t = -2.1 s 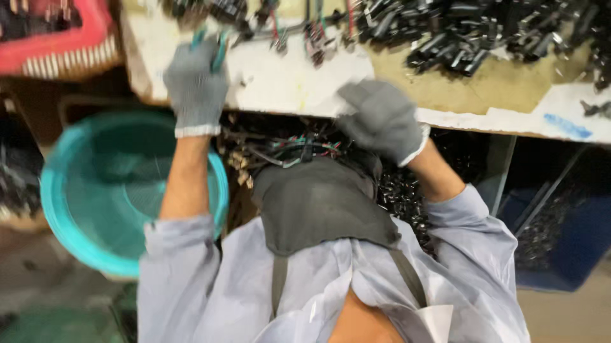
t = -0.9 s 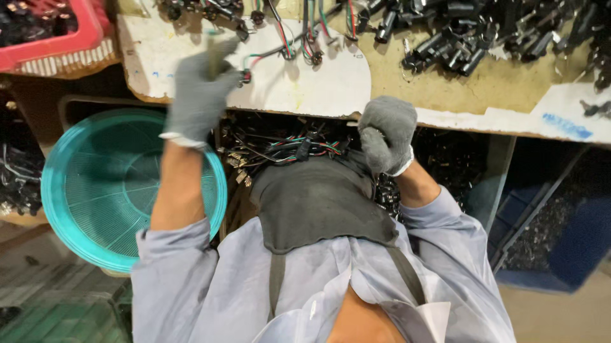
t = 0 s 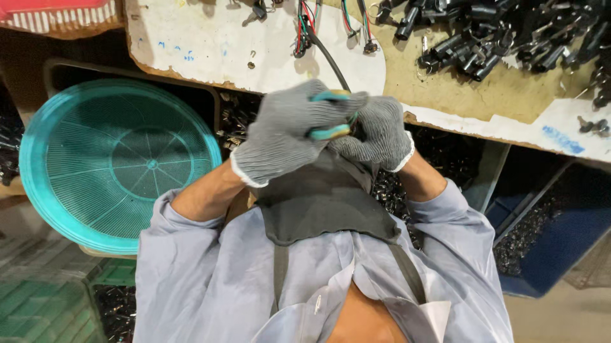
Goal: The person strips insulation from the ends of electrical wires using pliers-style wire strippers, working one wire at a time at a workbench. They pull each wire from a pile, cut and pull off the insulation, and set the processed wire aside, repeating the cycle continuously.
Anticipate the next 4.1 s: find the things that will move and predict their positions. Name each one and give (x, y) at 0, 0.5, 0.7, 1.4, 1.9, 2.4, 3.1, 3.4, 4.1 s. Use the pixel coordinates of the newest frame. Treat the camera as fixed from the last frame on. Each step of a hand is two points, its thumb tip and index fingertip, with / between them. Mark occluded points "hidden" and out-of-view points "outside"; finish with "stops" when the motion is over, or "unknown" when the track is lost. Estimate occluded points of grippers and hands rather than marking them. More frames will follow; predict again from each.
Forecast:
teal and yellow handled pliers: (329, 114) (353, 239) (181, 54) (257, 42) (276, 45) (276, 41) (294, 92) (290, 160) (393, 70)
black cable with colored wires: (329, 61) (294, 88) (319, 35) (278, 165) hidden hidden hidden hidden hidden
black key switch barrel: hidden hidden hidden hidden hidden (409, 19) (340, 128) hidden hidden
black cable with colored wires: hidden hidden hidden hidden (294, 14) (296, 13) (327, 51) (315, 78) hidden
left hand: (341, 132)/(354, 103) (356, 205)/(368, 203) (225, 58)/(216, 38) (266, 55)/(264, 36) (286, 62)/(284, 51) (289, 53)/(288, 29) (319, 115)/(322, 92) (329, 195)/(334, 186) (397, 89)/(384, 68)
right hand: (333, 151)/(338, 128) (316, 158)/(320, 133) (335, 112)/(353, 95) (316, 164)/(302, 150) (410, 22)/(400, 8) (356, 46)/(374, 49) (317, 148)/(334, 122) (305, 155)/(318, 134) (322, 157)/(319, 148)

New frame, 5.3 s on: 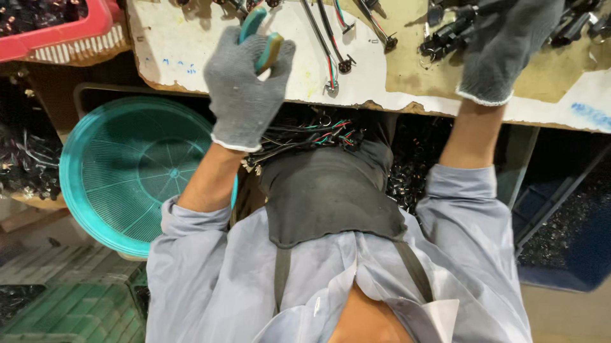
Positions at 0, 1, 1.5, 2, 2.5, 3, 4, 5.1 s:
teal and yellow handled pliers: (261, 40) (327, 94) (309, 197) (330, 51) (288, 44) (252, 39) (268, 96) (244, 38)
black cable with colored wires: (315, 29) (348, 43) (321, 79) hidden hidden hidden hidden hidden
black key switch barrel: hidden hidden hidden hidden outside (363, 105) (378, 88) outside
black cable with colored wires: hidden hidden hidden outside (308, 7) (306, 6) (279, 29) outside
left hand: (295, 52)/(286, 46) (343, 118)/(347, 94) (331, 234)/(354, 211) (349, 78)/(332, 67) (297, 70)/(291, 46) (290, 60)/(287, 33) (287, 94)/(280, 80) (252, 56)/(233, 46)
right hand: (513, 2)/outside (335, 151)/(339, 100) (321, 173)/(333, 148) (387, 57)/(382, 51) outside (338, 111)/(354, 92) (360, 85)/(374, 80) outside

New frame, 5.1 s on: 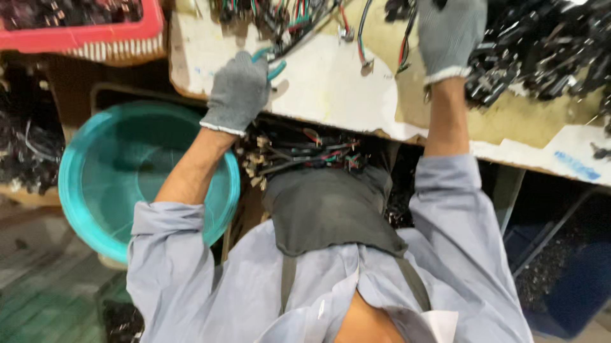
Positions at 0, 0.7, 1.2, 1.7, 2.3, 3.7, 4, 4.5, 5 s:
teal and yellow handled pliers: (269, 63) (332, 136) (314, 131) (325, 108) (198, 146) hidden (290, 97) (307, 74) (304, 71)
black key switch barrel: (439, 3) (385, 115) (351, 147) (355, 149) hidden hidden hidden hidden hidden
black cable with colored wires: hidden (324, 68) (355, 77) (357, 75) (381, 113) (273, 148) hidden hidden hidden
black key switch barrel: hidden hidden hidden hidden hidden hidden (380, 49) (371, 99) (364, 136)
black cable with colored wires: hidden hidden hidden hidden hidden hidden (303, 52) (294, 43) (297, 32)
left hand: (274, 79)/(258, 68) (336, 139)/(328, 124) (335, 147)/(340, 128) (346, 146)/(344, 134) (216, 164)/(262, 172) unknown
right hand: outside (367, 113)/(379, 113) (329, 167)/(339, 136) (335, 167)/(334, 137) (320, 180)/(328, 160) (263, 31)/(265, 23) (384, 56)/(368, 41) (358, 150)/(358, 147) (344, 137)/(358, 124)

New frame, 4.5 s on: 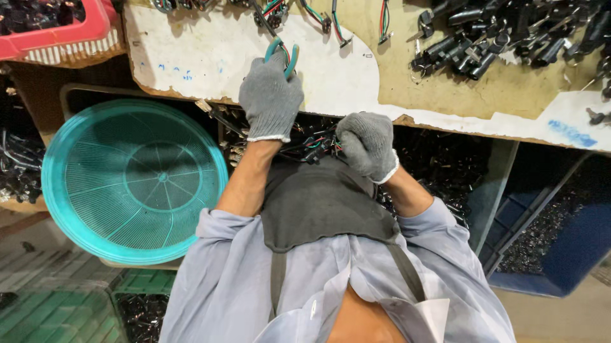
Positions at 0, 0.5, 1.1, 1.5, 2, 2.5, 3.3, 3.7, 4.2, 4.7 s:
teal and yellow handled pliers: (283, 55) (278, 53) (280, 108) (147, 135) (277, 153) (312, 119) (354, 79) (339, 66) (321, 87) (273, 85)
black key switch barrel: (350, 80) (348, 119) (326, 135) hidden hidden hidden hidden hidden hidden hidden
black cable with colored wires: (264, 21) (265, 9) (288, 58) (288, 61) (233, 94) hidden hidden hidden hidden hidden
black key switch barrel: hidden hidden hidden hidden hidden hidden hidden (478, 72) (369, 127) (369, 131)
black cable with colored wires: hidden hidden hidden hidden hidden hidden (361, 38) (364, 11) (360, 62) (352, 63)
left hand: (295, 75)/(284, 61) (293, 64)/(291, 41) (313, 130)/(313, 106) (239, 124)/(245, 135) (332, 178)/(331, 170) unknown
right hand: (342, 135)/(342, 132) (327, 121)/(340, 108) (312, 172)/(315, 124) (303, 162)/(317, 144) (325, 140)/(338, 132) (330, 163)/(330, 143) (427, 41)/(431, 36) (462, 72)/(470, 51) (340, 144)/(368, 113) (334, 153)/(357, 129)

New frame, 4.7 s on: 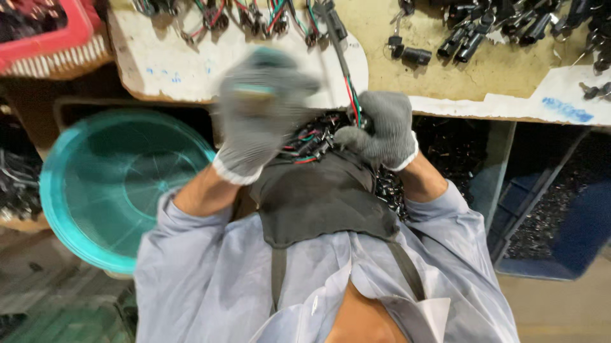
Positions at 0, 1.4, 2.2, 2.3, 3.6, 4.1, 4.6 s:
teal and yellow handled pliers: (260, 78) (290, 53) (297, 81) (307, 87) (357, 29) (261, 51) (266, 65)
black key switch barrel: hidden (421, 33) (351, 120) (352, 121) hidden hidden hidden
black cable with colored wires: hidden (321, 31) (334, 45) (331, 43) (241, 90) hidden hidden
black key switch barrel: (415, 57) (415, 57) (415, 57) (415, 57) (415, 57) (412, 53) (407, 75)
black cable with colored wires: hidden hidden hidden hidden hidden (261, 7) (278, 16)
left hand: (307, 111)/(313, 104) (314, 80)/(305, 68) (335, 101)/(323, 104) (350, 112)/(329, 109) (345, 57)/(344, 53) (292, 75)/(273, 63) (276, 78)/(270, 66)
right hand: (327, 144)/(349, 120) (401, 41)/(413, 24) (323, 134)/(346, 107) (322, 147)/(344, 115) (302, 175)/(295, 142) (403, 63)/(422, 55) (420, 85)/(411, 48)

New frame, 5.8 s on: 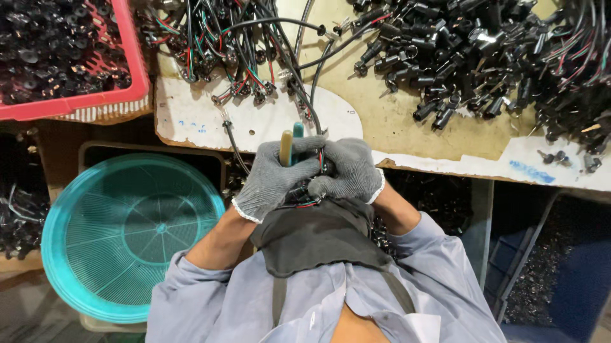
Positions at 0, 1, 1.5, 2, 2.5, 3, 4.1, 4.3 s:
teal and yellow handled pliers: (291, 143) (197, 97) (342, 134) (261, 134) (299, 128) (271, 106) (319, 294) (341, 323)
black cable with colored wires: (307, 103) (334, 113) hidden hidden hidden hidden hidden hidden
black key switch barrel: hidden hidden hidden hidden (450, 114) (349, 163) hidden hidden
black cable with colored wires: hidden hidden hidden (321, 94) (332, 79) (317, 101) (280, 164) (277, 186)
left hand: (317, 164)/(323, 145) (271, 96)/(259, 81) (332, 139)/(326, 134) (288, 148)/(283, 142) (288, 138)/(298, 125) (299, 137)/(305, 113) (346, 297)/(353, 269) (357, 297)/(373, 274)
right hand: (308, 190)/(312, 149) (340, 172)/(338, 157) (309, 216)/(308, 208) (393, 121)/(418, 116) (433, 113)/(445, 103) (331, 166)/(342, 152) (314, 217)/(315, 202) (315, 223)/(317, 215)

